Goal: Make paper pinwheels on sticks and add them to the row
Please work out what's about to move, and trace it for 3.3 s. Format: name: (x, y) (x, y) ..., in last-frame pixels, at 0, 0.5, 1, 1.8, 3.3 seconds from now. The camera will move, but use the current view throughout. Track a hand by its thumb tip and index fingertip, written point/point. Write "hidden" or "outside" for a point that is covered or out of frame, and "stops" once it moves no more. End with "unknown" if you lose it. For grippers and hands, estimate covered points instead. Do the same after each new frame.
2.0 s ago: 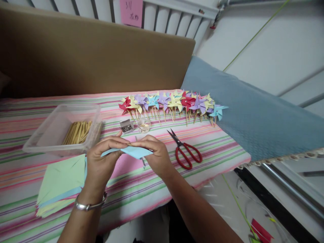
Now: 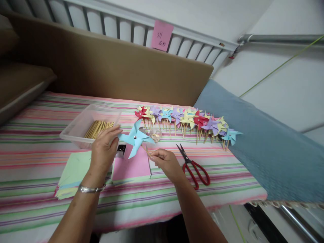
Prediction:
light blue paper pinwheel on a wooden stick: (136, 138) (142, 131) (140, 132) (138, 137) (142, 130)
left hand: (119, 137)/(124, 130) (141, 148)/(143, 144) (135, 142)/(131, 134) (129, 142)/(124, 129) (138, 146)/(139, 141)

